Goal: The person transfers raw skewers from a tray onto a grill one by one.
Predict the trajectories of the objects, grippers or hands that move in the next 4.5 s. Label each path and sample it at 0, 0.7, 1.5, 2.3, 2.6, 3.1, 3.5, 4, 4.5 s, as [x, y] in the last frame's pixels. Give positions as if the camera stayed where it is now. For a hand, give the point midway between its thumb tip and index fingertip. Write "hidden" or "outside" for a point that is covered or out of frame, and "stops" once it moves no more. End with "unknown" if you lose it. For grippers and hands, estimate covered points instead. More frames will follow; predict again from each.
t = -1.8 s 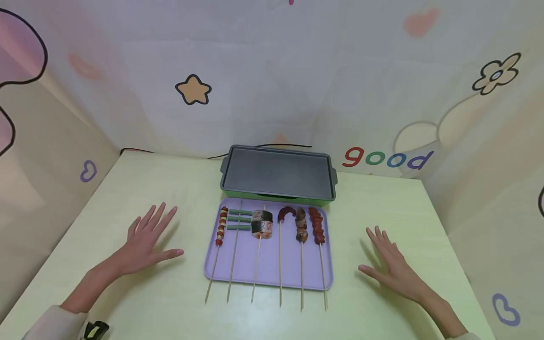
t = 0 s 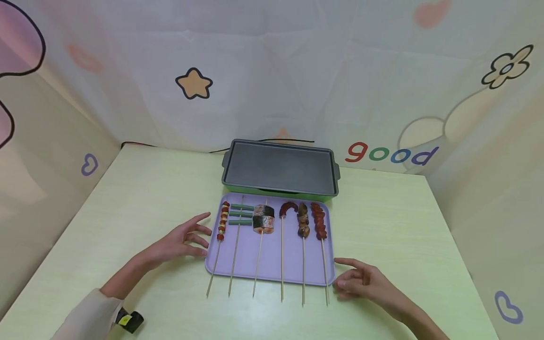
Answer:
red meat skewer: [320, 224] [320, 224] [320, 223] [321, 226] [324, 226] [342, 225] [361, 216] [363, 198] [355, 186]
right hand: [337, 264] [328, 271] [329, 268] [332, 274] [332, 275] [343, 275] [354, 265] [354, 246] [348, 234]

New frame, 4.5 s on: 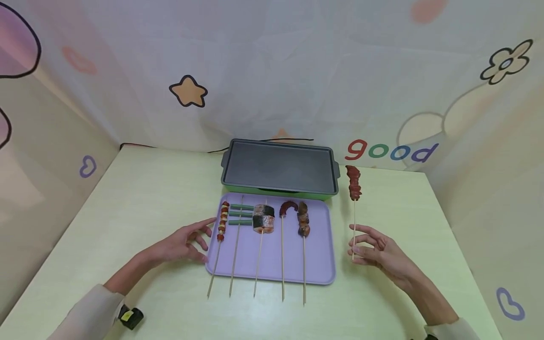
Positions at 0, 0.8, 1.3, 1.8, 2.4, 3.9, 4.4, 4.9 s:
red meat skewer: [354, 185] [326, 176] [324, 172] stops
right hand: [348, 233] [330, 221] [326, 215] [324, 214] [326, 214] [325, 257] [316, 265] [309, 272]

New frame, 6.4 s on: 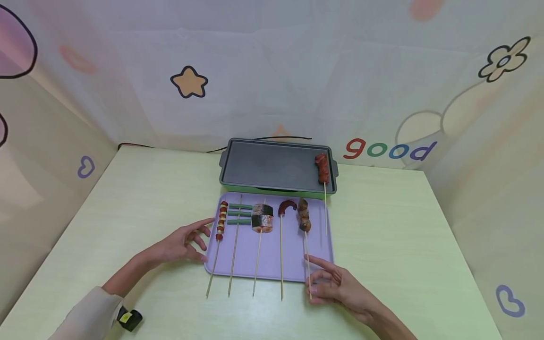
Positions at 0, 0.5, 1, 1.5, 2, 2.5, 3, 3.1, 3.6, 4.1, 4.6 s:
brown chunk skewer: [304, 218] [304, 216] [309, 201] [312, 185] [312, 172] [313, 168] [310, 169] stops
right hand: [308, 267] [310, 269] [314, 256] [314, 236] [314, 217] [313, 208] [314, 209] [313, 209] [313, 212] [322, 235] [308, 262]

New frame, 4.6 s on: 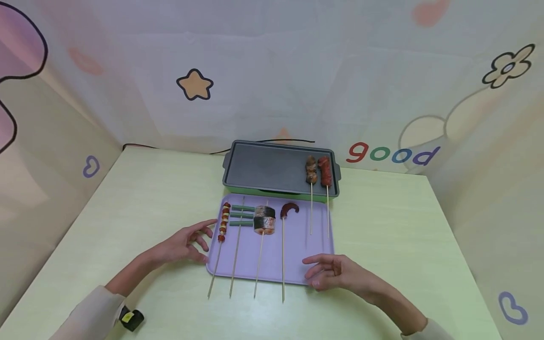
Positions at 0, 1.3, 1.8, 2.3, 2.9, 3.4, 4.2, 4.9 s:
curved dark red sausage skewer: [285, 211] [284, 210] [284, 209] [282, 209] [280, 204] [280, 195] [291, 169] [292, 158]
right hand: [309, 264] [286, 264] [286, 263] [288, 265] [285, 270] [284, 266] [292, 229] [295, 208]

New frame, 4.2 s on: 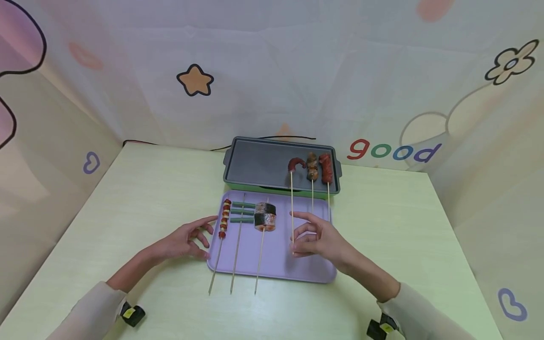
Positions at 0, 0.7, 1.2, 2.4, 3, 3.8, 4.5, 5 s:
curved dark red sausage skewer: [292, 166] [293, 155] stops
left hand: [221, 231] [221, 231] [221, 231] [221, 231] [221, 231] [219, 250] [224, 256] [224, 256]
right hand: [293, 225] [296, 205] [295, 202] [324, 227] [333, 238] stops

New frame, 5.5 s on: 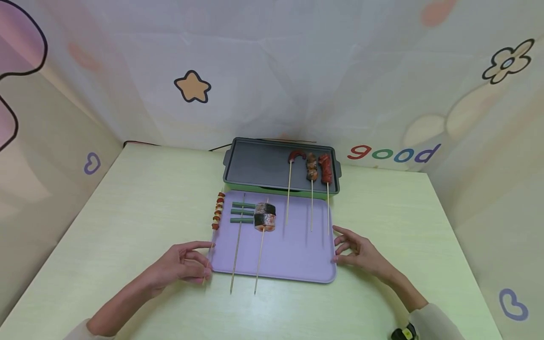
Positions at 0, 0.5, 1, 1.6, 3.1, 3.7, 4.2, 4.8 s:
red and yellow striped skewer: [218, 212] [201, 204] [200, 187] [219, 176] [238, 166] stops
left hand: [218, 251] [206, 240] [206, 228] [221, 218] [237, 202] [235, 201] [229, 226] [242, 246]

